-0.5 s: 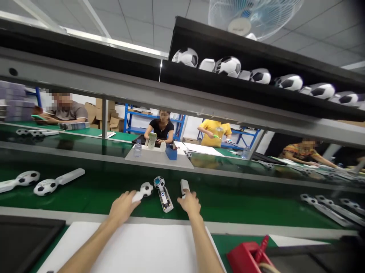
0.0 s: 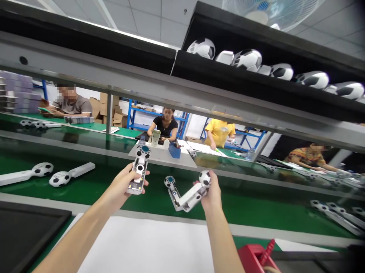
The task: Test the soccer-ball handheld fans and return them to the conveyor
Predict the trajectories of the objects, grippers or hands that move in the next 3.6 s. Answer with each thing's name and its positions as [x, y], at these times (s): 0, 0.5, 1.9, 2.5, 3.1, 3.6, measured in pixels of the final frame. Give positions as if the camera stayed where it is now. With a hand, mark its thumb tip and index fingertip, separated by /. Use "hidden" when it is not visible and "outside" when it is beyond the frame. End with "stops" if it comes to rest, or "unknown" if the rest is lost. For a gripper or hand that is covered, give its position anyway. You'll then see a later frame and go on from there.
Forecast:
soccer-ball handheld fan: [139, 168] [145, 172] [151, 185] [151, 180] [150, 177] [152, 182]
soccer-ball handheld fan: [194, 193] [185, 191] [200, 190] [195, 189] hidden [197, 191]
left hand: [142, 174]/[144, 166] [149, 176]/[151, 165] [159, 202]/[160, 168] [160, 196]/[160, 167] [159, 189]/[158, 166] [161, 199]/[160, 167]
right hand: [204, 171]/[201, 174] [186, 178]/[180, 179] [186, 207]/[199, 155] [186, 198]/[187, 157] [181, 197]/[183, 160] [188, 205]/[195, 155]

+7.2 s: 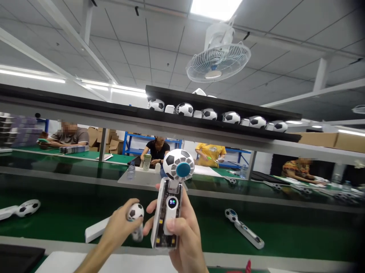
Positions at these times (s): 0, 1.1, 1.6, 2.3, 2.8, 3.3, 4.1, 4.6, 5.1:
soccer-ball handheld fan: [171, 200] [285, 52] hidden hidden hidden hidden hidden hidden hidden
soccer-ball handheld fan: [135, 214] hidden [108, 196] [67, 183] [92, 187] [100, 189] [111, 196] [113, 196] [116, 197]
soccer-ball handheld fan: [99, 228] [99, 228] [99, 228] [99, 228] [148, 214] [162, 224] [125, 186] [127, 188] [129, 189]
right hand: [167, 221]/[165, 183] [239, 90]/[284, 37] [170, 88]/[173, 86] [128, 200]/[132, 194] [152, 225]/[156, 214] [164, 219]/[166, 219] [143, 216]/[161, 180] [143, 219]/[159, 181] [146, 215]/[161, 183]

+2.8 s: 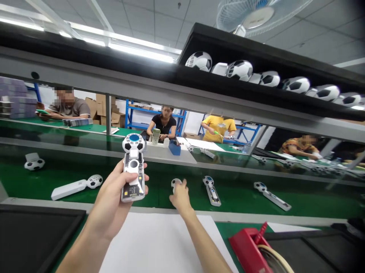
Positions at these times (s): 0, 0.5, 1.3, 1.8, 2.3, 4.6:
soccer-ball handheld fan: [133, 168] [141, 170] [167, 181] [170, 181] [169, 181] [114, 182]
soccer-ball handheld fan: [177, 187] [193, 196] [210, 177] [219, 181] [215, 180] [178, 195]
left hand: [140, 171]/[140, 158] [149, 173]/[146, 161] [174, 197]/[168, 170] [177, 198]/[171, 172] [177, 197]/[169, 169] [121, 175]/[117, 177]
right hand: [172, 192]/[175, 184] [185, 189]/[185, 188] [195, 197]/[200, 160] [195, 199]/[198, 160] [196, 196]/[197, 161] [171, 181]/[169, 184]

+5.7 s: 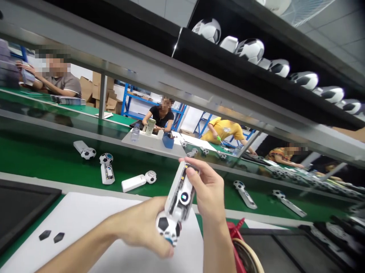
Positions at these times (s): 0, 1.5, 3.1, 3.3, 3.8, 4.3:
soccer-ball handheld fan: [177, 203] [164, 207] hidden hidden hidden hidden
left hand: [171, 253]/[179, 223] [169, 181]/[176, 196] unknown
right hand: [187, 166]/[185, 159] [176, 170]/[171, 156] unknown

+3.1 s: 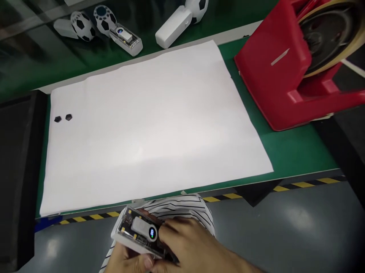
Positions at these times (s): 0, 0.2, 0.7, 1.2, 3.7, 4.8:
soccer-ball handheld fan: [140, 234] [141, 232] [142, 246] [146, 248] outside outside
soccer-ball handheld fan: [75, 27] [75, 27] hidden hidden [146, 19] outside
right hand: [151, 271]/[149, 238] [149, 268]/[152, 240] outside/[159, 263] outside unknown

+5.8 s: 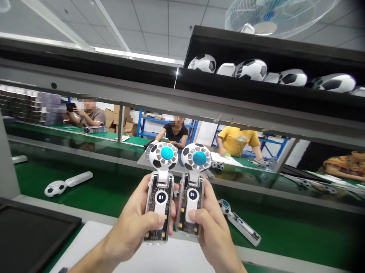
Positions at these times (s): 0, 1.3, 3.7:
soccer-ball handheld fan: [160, 193] [158, 191] [137, 197]
soccer-ball handheld fan: [68, 184] [68, 184] [108, 197]
left hand: [169, 217]/[170, 185] [168, 213]/[171, 182] [136, 191]/[133, 186]

